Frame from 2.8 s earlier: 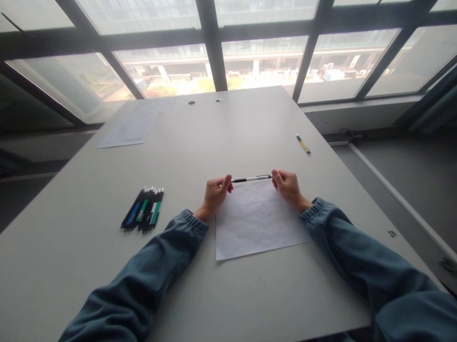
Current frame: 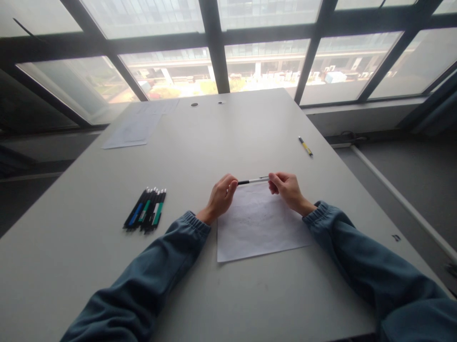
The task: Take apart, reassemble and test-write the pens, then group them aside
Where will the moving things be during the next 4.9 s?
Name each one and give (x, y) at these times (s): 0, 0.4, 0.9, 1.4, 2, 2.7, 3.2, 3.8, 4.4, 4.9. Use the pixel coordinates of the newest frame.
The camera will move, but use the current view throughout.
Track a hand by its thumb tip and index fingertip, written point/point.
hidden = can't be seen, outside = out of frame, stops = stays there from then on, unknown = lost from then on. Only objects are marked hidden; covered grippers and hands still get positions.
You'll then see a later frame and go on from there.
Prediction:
left hand: (236, 182)/(236, 189) (239, 184)/(236, 193) (238, 183)/(229, 195) (235, 181)/(240, 175) (238, 180)/(237, 181) (231, 177)/(237, 186) (240, 182)/(237, 176) stops

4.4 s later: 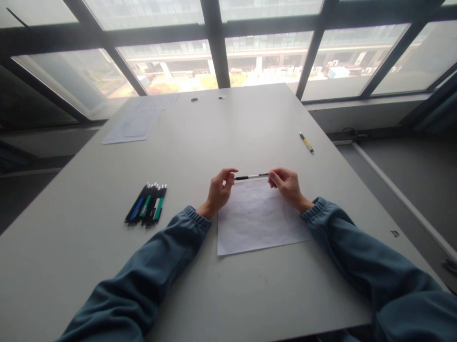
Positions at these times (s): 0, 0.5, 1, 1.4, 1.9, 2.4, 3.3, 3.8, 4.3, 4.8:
black and clear pen barrel: (252, 177) (252, 178) (259, 174) (259, 174) (268, 166) (267, 165) (265, 172) (262, 175) (272, 171) (266, 181)
thin ink refill: hidden hidden hidden hidden (245, 164) (244, 161) (243, 174) (240, 180) (240, 180) (240, 185)
small metal pen tip cone: hidden (233, 180) (236, 175) (239, 175) (230, 169) (239, 177) (239, 196) stops
left hand: (234, 175)/(237, 172) (234, 174)/(237, 173) (237, 175)/(237, 174) (239, 177)/(242, 176) (230, 171)/(231, 172) (240, 177)/(241, 180) (243, 181)/(241, 176) (244, 183)/(242, 180) (237, 181)/(238, 183) (236, 187)/(238, 186)
right hand: (270, 172)/(269, 178) (266, 177)/(268, 175) (274, 169)/(275, 172) (274, 169)/(276, 172) (285, 164)/(285, 167) (283, 164)/(281, 165) (279, 168)/(277, 171) (277, 170)/(274, 174) (289, 169)/(284, 171) (279, 174)/(278, 178)

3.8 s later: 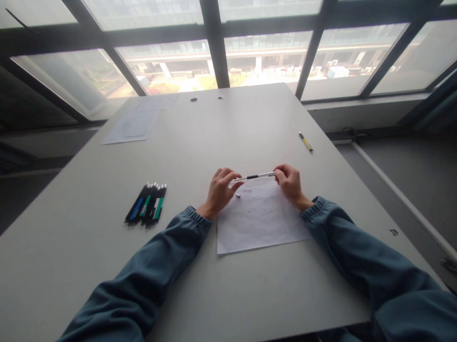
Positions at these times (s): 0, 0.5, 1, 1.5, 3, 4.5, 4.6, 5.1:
black and clear pen barrel: (261, 175) (271, 171) (265, 181) (267, 191) (268, 184) stops
thin ink refill: (239, 180) (239, 180) (240, 184) (241, 186) (239, 191) stops
white sheet of paper: (261, 214) (261, 214) (261, 214) (261, 214) (261, 214) (262, 209) (262, 207) (261, 205)
left hand: (244, 182)/(241, 179) (237, 181)/(238, 183) (236, 187)/(237, 186) (236, 186)/(238, 185) (223, 174)/(225, 166) (227, 181)/(224, 168) stops
right hand: (276, 170)/(274, 174) (288, 168)/(284, 171) (279, 174)/(277, 178) (276, 175)/(274, 177) (286, 167)/(281, 160) (279, 173)/(280, 161) (279, 171)/(280, 161) (280, 169)/(281, 161)

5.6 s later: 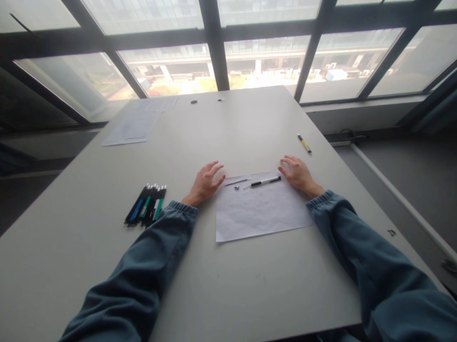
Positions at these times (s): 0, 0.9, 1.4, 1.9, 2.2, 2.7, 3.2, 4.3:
thin ink refill: (236, 182) (239, 181) (244, 180) (249, 180) stops
tiny pen spring: (246, 189) (246, 189) (243, 185) (241, 181) (239, 178) (239, 178) (239, 179) hidden
left hand: (224, 176)/(224, 167) (235, 182)/(235, 181) (244, 188)/(245, 189) (241, 181)/(241, 182) (240, 179)/(239, 180) (239, 179)/(239, 180) (239, 180)/(239, 181) (233, 182)/(233, 184)
right hand: (280, 167)/(280, 161) (261, 176)/(257, 176) (254, 186)/(250, 182) (258, 178)/(257, 181) (264, 174)/(261, 177) (263, 176)/(261, 179) (255, 182)/(257, 188) (257, 181)/(257, 187)

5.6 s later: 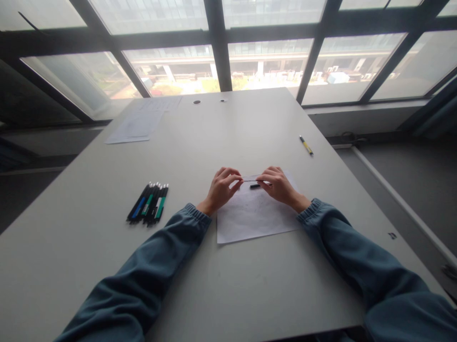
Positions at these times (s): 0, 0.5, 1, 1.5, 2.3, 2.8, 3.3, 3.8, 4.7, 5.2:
black and clear pen barrel: (256, 186) (256, 186) (256, 186) (256, 186) (256, 186) (256, 186) (256, 186) (256, 186) (268, 176) (269, 173)
thin ink refill: (251, 181) (251, 181) (257, 174) (258, 175) (251, 181) (251, 183) (251, 185) (249, 184) (242, 172) (244, 174)
left hand: (243, 182)/(242, 182) (237, 176)/(241, 175) (242, 190)/(240, 185) (239, 187)/(239, 187) (243, 184)/(241, 183) (245, 185)/(244, 184) (247, 187)/(248, 186) (245, 185)/(245, 187) (235, 175)/(235, 177) (235, 177)/(236, 179)
right hand: (258, 182)/(257, 184) (259, 181)/(257, 184) (264, 175)/(262, 179) (264, 176)/(262, 180) (260, 181)/(258, 185) (258, 183)/(258, 188) (256, 185)/(255, 190) (257, 182)/(253, 181) (268, 175)/(267, 177) (269, 173)/(268, 175)

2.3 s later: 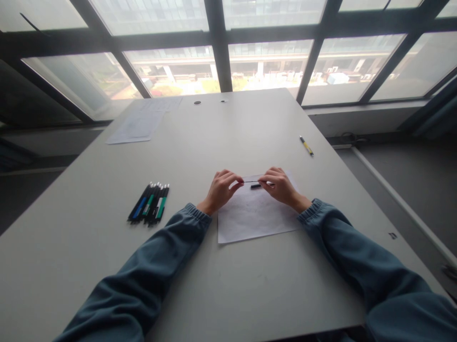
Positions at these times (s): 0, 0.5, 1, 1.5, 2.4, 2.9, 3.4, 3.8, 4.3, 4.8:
black and clear pen barrel: (257, 186) (257, 186) (257, 186) (257, 186) (269, 176) (270, 173) (260, 181) stops
thin ink refill: (252, 181) (251, 183) (251, 185) (250, 184) (242, 173) (244, 175) (245, 183) hidden hidden hidden
left hand: (244, 184)/(241, 184) (245, 185)/(244, 184) (248, 187)/(248, 187) (246, 185)/(245, 187) (235, 176)/(235, 178) (236, 177)/(237, 180) (243, 183)/(242, 186) (244, 184)/(244, 186) stops
right hand: (261, 181)/(259, 185) (259, 184)/(259, 188) (257, 186)/(256, 190) (258, 182)/(253, 182) (268, 176)/(267, 177) (270, 173)/(268, 175) (262, 181)/(262, 184) (259, 184)/(260, 186) stops

